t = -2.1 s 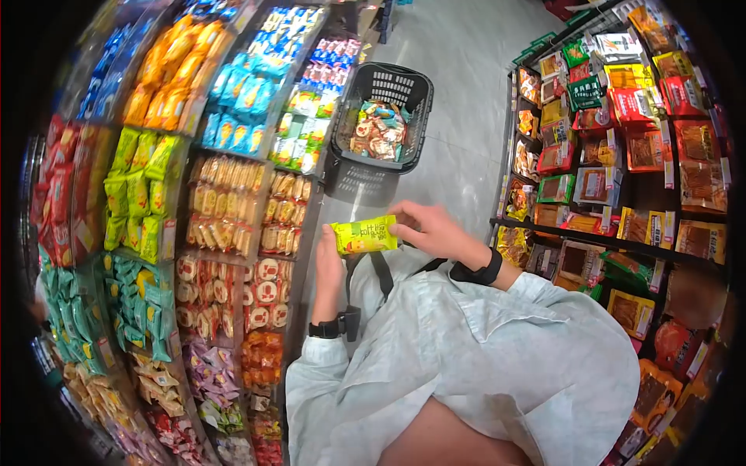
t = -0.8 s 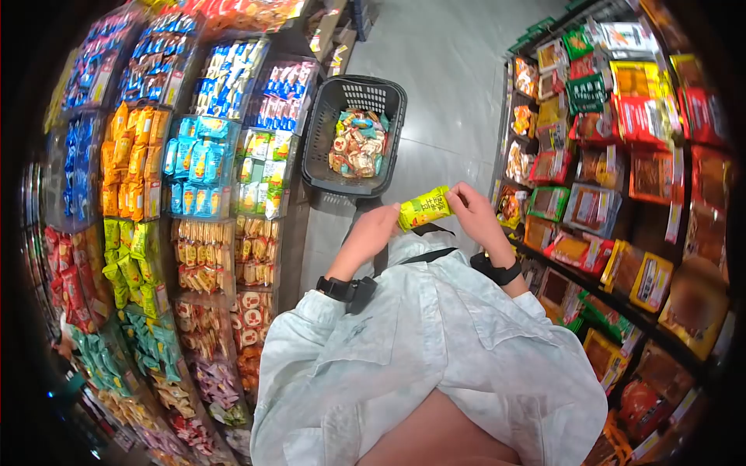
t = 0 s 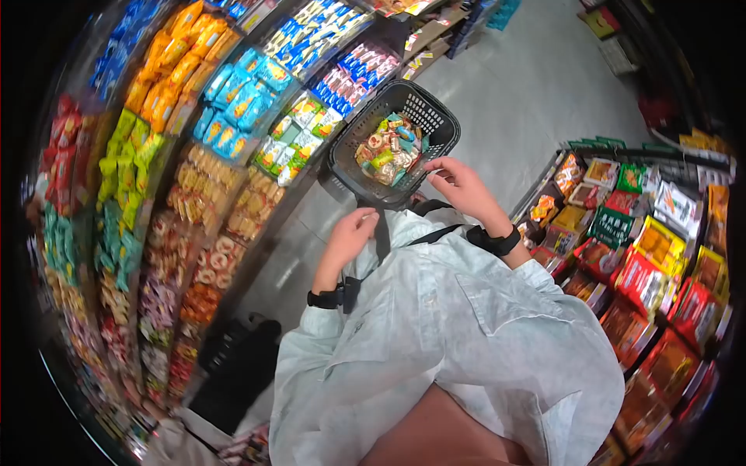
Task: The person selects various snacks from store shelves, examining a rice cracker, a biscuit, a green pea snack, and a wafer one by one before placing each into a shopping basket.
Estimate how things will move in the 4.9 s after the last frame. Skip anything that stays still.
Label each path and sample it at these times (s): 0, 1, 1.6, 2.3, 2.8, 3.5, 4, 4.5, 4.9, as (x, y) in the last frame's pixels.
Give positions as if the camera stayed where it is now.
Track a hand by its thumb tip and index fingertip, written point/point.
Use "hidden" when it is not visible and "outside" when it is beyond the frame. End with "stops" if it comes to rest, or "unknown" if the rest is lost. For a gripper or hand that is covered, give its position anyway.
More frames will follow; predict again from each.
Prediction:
teal snack packet: hidden hidden hidden hidden (128, 236) (128, 236) (120, 263) (296, 341) (384, 375)
left hand: (376, 217)/(374, 213) (398, 290)/(388, 283) (326, 347)/(321, 338) (279, 336)/(276, 331) (192, 299)/(191, 294) (130, 241)/(131, 233) (130, 277)/(121, 267) (290, 361)/(294, 354) (366, 390)/(382, 387)
right hand: (431, 178)/(427, 171) (406, 238)/(401, 230) (333, 323)/(327, 318) (254, 315)/(253, 311) (200, 282)/(199, 277) (241, 297)/(242, 291) (266, 328)/(269, 320) (326, 354)/(329, 339) (388, 382)/(398, 366)

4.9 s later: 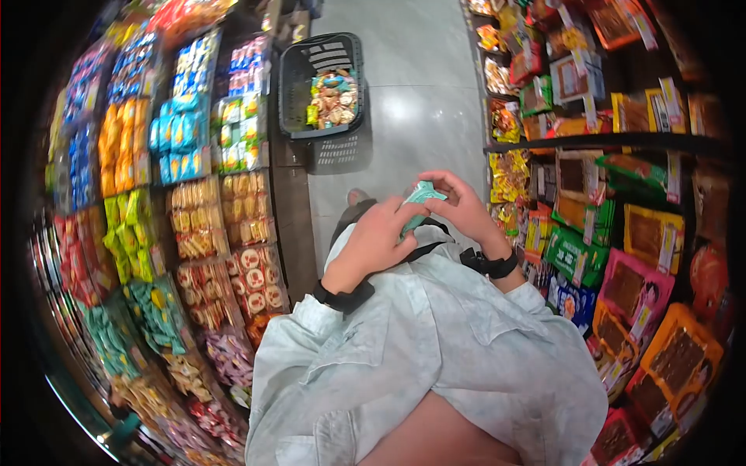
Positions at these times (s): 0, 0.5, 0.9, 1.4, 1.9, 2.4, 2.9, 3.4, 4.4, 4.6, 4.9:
teal snack packet: (418, 203) (455, 142) (400, 60) (359, 33) (415, 30) (427, 56) (409, 62) (349, 89) (275, 60) (283, 43) (282, 32)
left hand: (410, 236)/(423, 213) (439, 163)/(457, 146) (372, 81)/(392, 67) (347, 57)/(357, 38) (418, 43)/(416, 25) (402, 49)/(409, 52) (413, 51)/(388, 59) (336, 85)/(328, 89) (261, 62)/(264, 67) (272, 45)/(265, 53) (280, 30)/(263, 48)
right hand: (426, 203)/(420, 177) (465, 141)/(472, 129) (402, 61)/(409, 37) (361, 31)/(356, 14) (422, 19)/(415, 15) (445, 46)/(412, 33) (430, 62)/(408, 51) (366, 96)/(367, 81) (287, 46)/(289, 41) (297, 28)/(293, 24) (296, 16)/(277, 21)

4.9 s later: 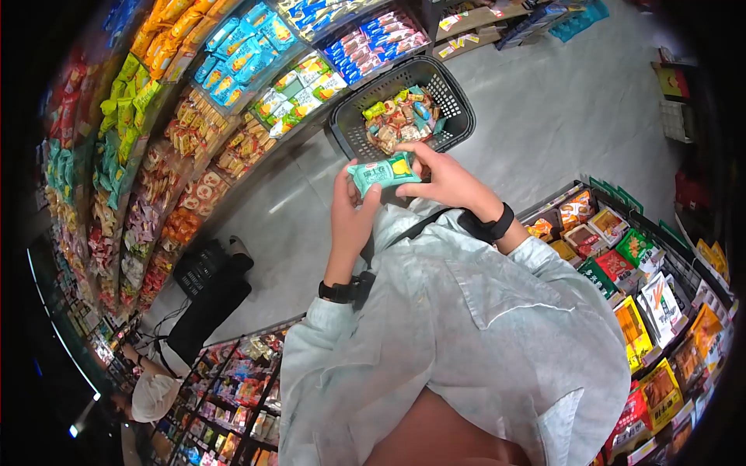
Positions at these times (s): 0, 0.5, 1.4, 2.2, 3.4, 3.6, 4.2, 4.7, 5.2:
teal snack packet: hidden hidden hidden hidden (109, 189) (114, 184) (107, 200) (271, 304) (324, 313)
left hand: (377, 189)/(354, 163) (371, 212)/(367, 196) (268, 296)/(268, 288) (202, 250)/(203, 245) (116, 189)/(111, 181) (120, 182)/(117, 175) (107, 200)/(103, 197) (259, 305)/(263, 297) (312, 317)/(326, 308)
right hand: (403, 196)/(398, 154) (413, 170)/(411, 159) (278, 293)/(274, 286) (187, 238)/(187, 234) (192, 250)/(195, 243) (191, 252)/(194, 245) (237, 273)/(240, 264) (279, 311)/(290, 301) (329, 314)/(339, 308)

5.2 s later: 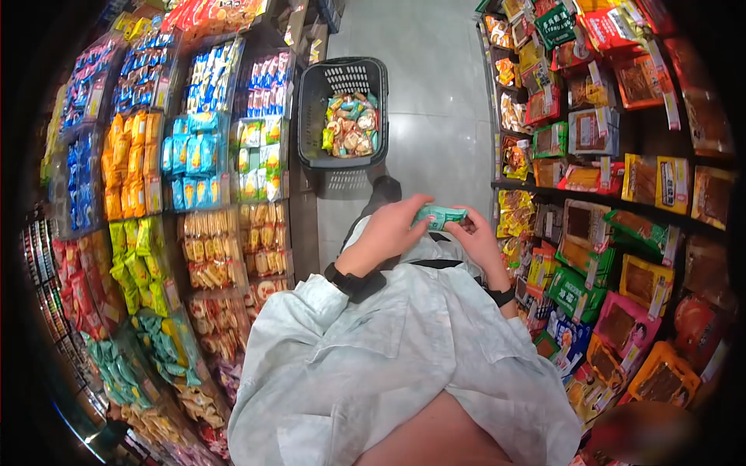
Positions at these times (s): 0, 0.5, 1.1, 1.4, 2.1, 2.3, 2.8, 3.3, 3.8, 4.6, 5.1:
teal snack packet: (438, 217) (400, 133) (402, 84) (436, 79) (438, 65) (410, 69) (370, 90) (320, 63) hidden hidden hidden
left hand: (430, 224)/(430, 200) (388, 151)/(385, 128) (404, 101)/(386, 84) (448, 85)/(422, 75) (440, 76)/(425, 61) (408, 84)/(396, 69) (364, 114)/(360, 95) (339, 91)/(305, 75) (406, 162)/(380, 176) (424, 189)/(403, 197) (397, 289)/(382, 292)
right hand: (448, 224)/(449, 212) (412, 143)/(421, 120) (426, 88)/(412, 71) (456, 78)/(440, 69) (460, 72)/(440, 56) (430, 76)/(414, 59) (384, 97)/(383, 78) (367, 60)/(351, 45) (426, 58)/(412, 58) (429, 103)/(415, 103) (379, 225)/(367, 222)

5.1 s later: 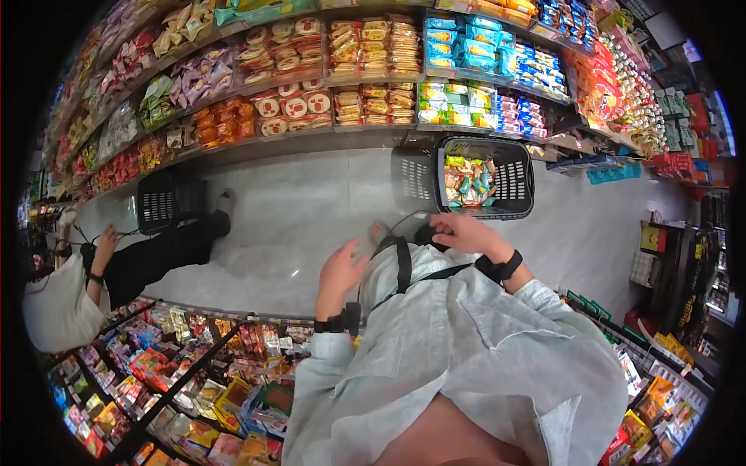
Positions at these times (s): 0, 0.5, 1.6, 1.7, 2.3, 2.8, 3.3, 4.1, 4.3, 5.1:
yellow wrapped rice cracker: hidden hidden (359, 47) (355, 52) (333, 155) (354, 210) (429, 303) (454, 298) (470, 268) (532, 200)
left hand: (367, 258)/(355, 241) (332, 240)/(321, 231) (294, 113)/(287, 112) (292, 110)/(287, 106) (316, 151)/(324, 148) (340, 199)/(350, 191) (419, 299)/(410, 292) (449, 280)/(438, 283) (467, 246)/(452, 247) (504, 206)/(497, 199)
right hand: (437, 240)/(435, 226) (387, 139)/(387, 134) (363, 48)/(368, 45) (362, 49)/(369, 50) (345, 153)/(352, 152) (374, 214)/(374, 218) (451, 305)/(447, 303) (472, 305)/(467, 305) (488, 275)/(482, 276) (550, 218)/(549, 209)

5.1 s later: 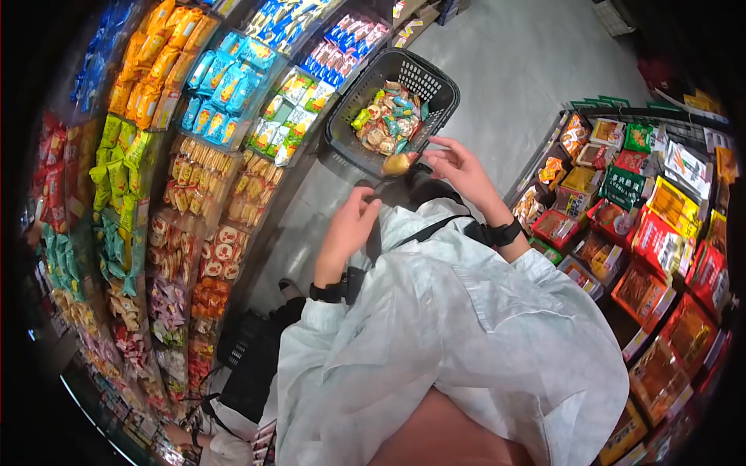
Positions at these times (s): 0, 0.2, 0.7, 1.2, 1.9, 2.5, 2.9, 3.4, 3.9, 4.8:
yellow wrapped rice cracker: hidden hidden hidden hidden hidden hidden hidden (177, 198) (233, 250) (372, 320)
left hand: (377, 202)/(371, 196) (396, 196)/(385, 187) (403, 219)/(391, 214) (360, 260)/(352, 251) (321, 318)/(318, 311) (269, 283)/(269, 278) (210, 228)/(202, 225) (182, 200)/(181, 203) (226, 258)/(230, 248) (349, 321)/(352, 319)
right hand: (433, 158)/(428, 142) (444, 152)/(435, 143) (441, 190)/(434, 183) (414, 238)/(413, 238) (339, 265)/(339, 265) (260, 218)/(259, 220) (229, 168)/(230, 171) (241, 163)/(242, 163) (245, 262)/(245, 243) (395, 321)/(393, 311)

